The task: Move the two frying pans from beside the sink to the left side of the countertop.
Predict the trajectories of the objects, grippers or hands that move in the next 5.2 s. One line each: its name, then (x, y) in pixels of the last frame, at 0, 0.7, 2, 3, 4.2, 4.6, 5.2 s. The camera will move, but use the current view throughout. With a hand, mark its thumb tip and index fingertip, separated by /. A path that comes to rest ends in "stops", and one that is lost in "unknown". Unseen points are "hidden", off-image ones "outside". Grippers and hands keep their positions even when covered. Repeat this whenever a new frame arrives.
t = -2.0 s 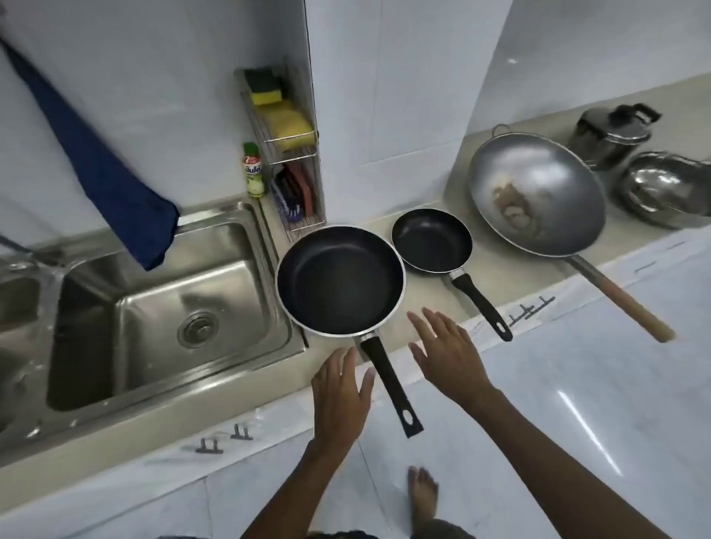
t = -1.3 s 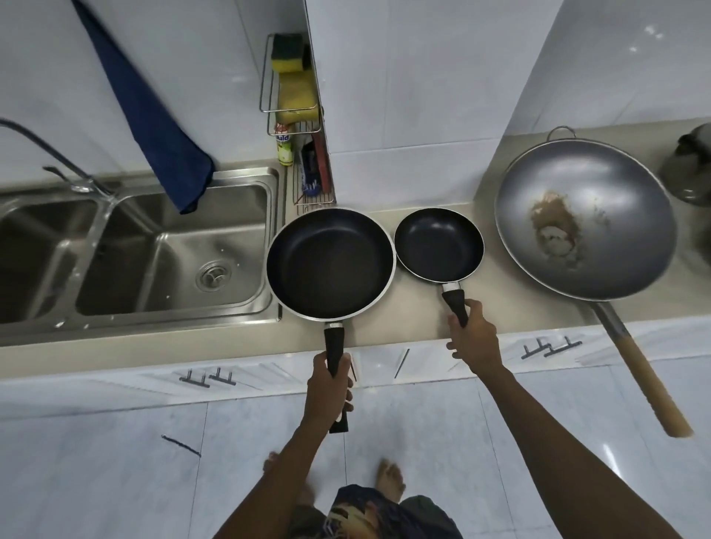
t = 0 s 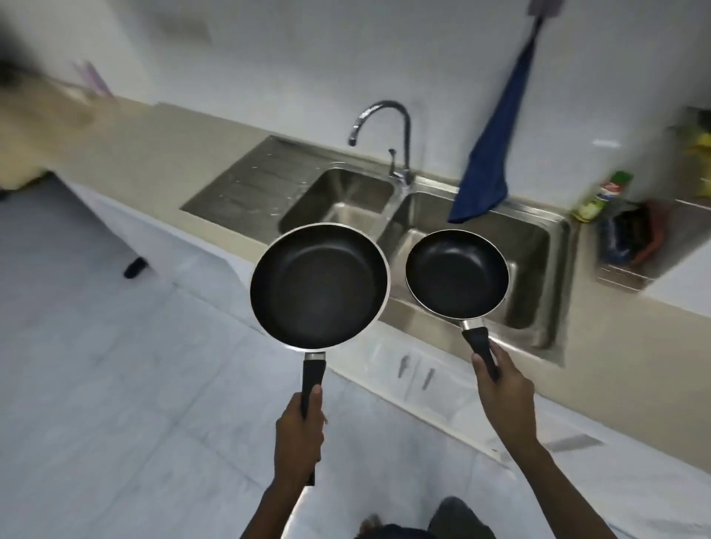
large black frying pan: (320, 287) (55, 218) (67, 98) (108, 88) (112, 86) (105, 82) (104, 88)
small black frying pan: (457, 275) (195, 179) (129, 103) (138, 96) (146, 86) (139, 83) (138, 89)
left hand: (318, 388)/(320, 417) (92, 291)/(103, 317) (61, 144)/(60, 158) (96, 126)/(94, 137) (105, 120)/(101, 132) (99, 121)/(95, 133) (70, 139)/(68, 150)
right hand: (477, 360)/(487, 344) (229, 229)/(235, 220) (134, 143)/(146, 143) (136, 136)/(146, 137) (147, 125)/(155, 126) (137, 132)/(148, 132) (109, 147)/(120, 147)

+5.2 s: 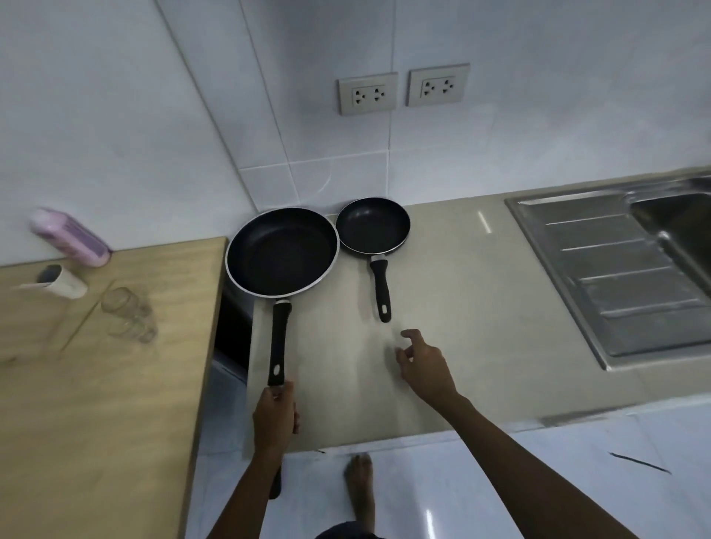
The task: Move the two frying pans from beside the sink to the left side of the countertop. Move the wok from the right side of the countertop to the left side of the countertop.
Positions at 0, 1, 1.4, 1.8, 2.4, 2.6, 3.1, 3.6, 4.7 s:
left hand: (290, 381)/(294, 402) outside outside outside outside outside outside outside outside
right hand: (399, 350)/(403, 337) outside outside outside outside outside outside outside outside

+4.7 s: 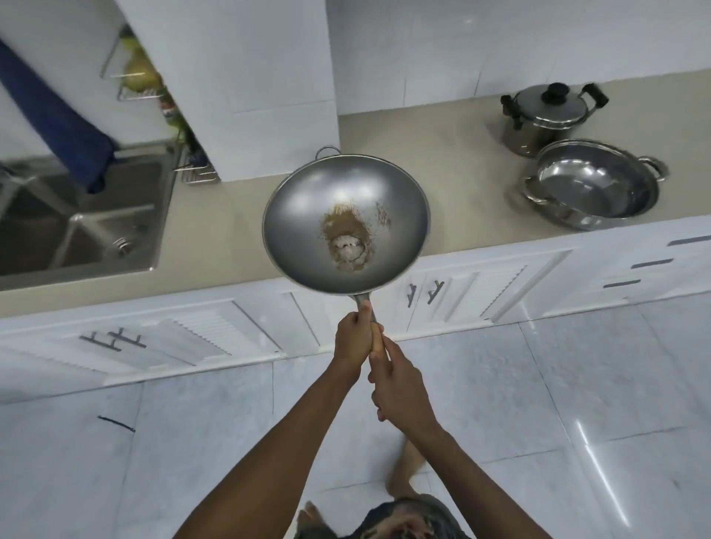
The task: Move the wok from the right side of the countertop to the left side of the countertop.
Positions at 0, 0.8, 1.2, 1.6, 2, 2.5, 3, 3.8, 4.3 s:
steel wok with wooden handle: (345, 224) outside outside outside outside outside outside outside outside
left hand: (364, 300)/(382, 330) outside outside outside outside outside outside outside outside
right hand: (371, 347)/(372, 334) outside outside outside outside outside outside outside outside

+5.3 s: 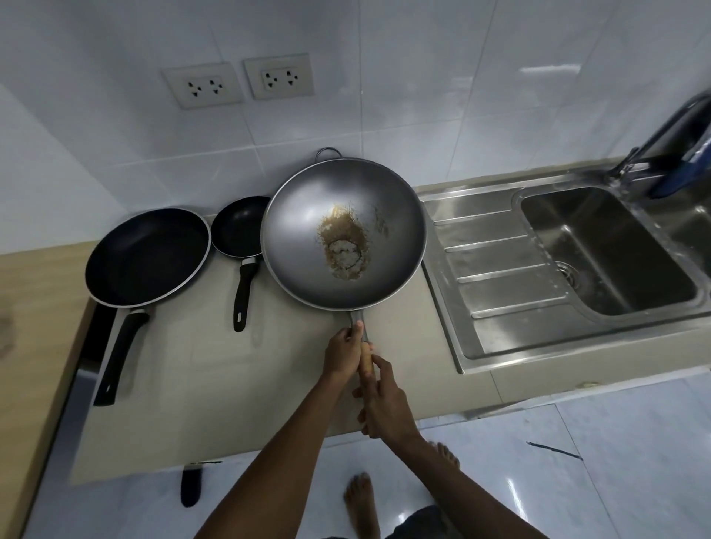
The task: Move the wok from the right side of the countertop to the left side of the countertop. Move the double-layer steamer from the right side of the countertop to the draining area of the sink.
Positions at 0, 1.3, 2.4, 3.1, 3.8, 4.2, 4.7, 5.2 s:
left hand: (359, 321)/(366, 339) (487, 479)/(454, 442) outside outside outside outside outside outside
right hand: (362, 371)/(367, 355) (496, 509)/(486, 465) outside outside outside outside outside outside

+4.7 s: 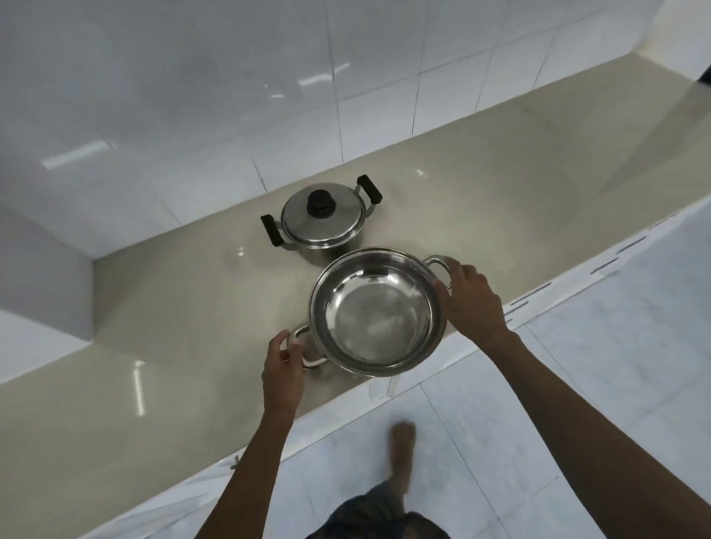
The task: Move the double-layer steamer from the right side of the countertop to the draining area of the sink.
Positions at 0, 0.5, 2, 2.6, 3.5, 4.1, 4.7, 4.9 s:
two-handled steel steamer: (378, 312) (376, 314) outside outside outside outside outside outside
left hand: (295, 339)/(290, 334) (297, 337)/(292, 333) outside unknown
right hand: (436, 281)/(445, 263) (455, 264)/(450, 258) outside outside outside outside outside outside

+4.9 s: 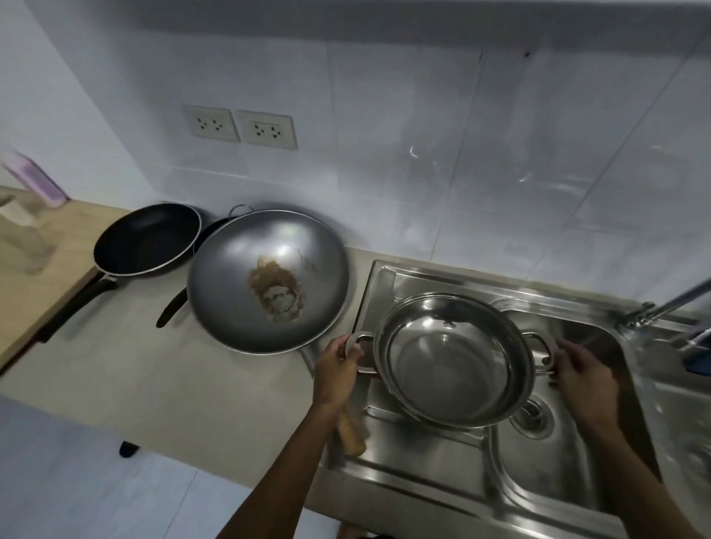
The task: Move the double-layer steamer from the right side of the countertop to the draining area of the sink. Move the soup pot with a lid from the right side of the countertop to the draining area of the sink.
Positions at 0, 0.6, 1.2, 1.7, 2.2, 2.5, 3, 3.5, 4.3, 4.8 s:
two-handled steel steamer: (452, 360) (454, 316) (452, 295) (454, 296) (453, 303) (452, 302) (450, 305) (450, 306) (450, 306) hidden
left hand: (355, 344)/(355, 336) (369, 294)/(369, 291) (377, 269)/(378, 271) (376, 281)/(380, 275) (374, 292)/(380, 286) (373, 290)/(378, 283) (374, 294)/(375, 284) (390, 324)/(375, 304) (556, 492)/(527, 430) outside
right hand: (561, 351)/(558, 340) (549, 320)/(549, 311) (537, 307)/(540, 299) (537, 304)/(538, 299) (534, 305)/(536, 301) (534, 306)/(536, 302) (533, 307)/(536, 304) (528, 340)/(528, 328) (591, 507)/(587, 470) outside

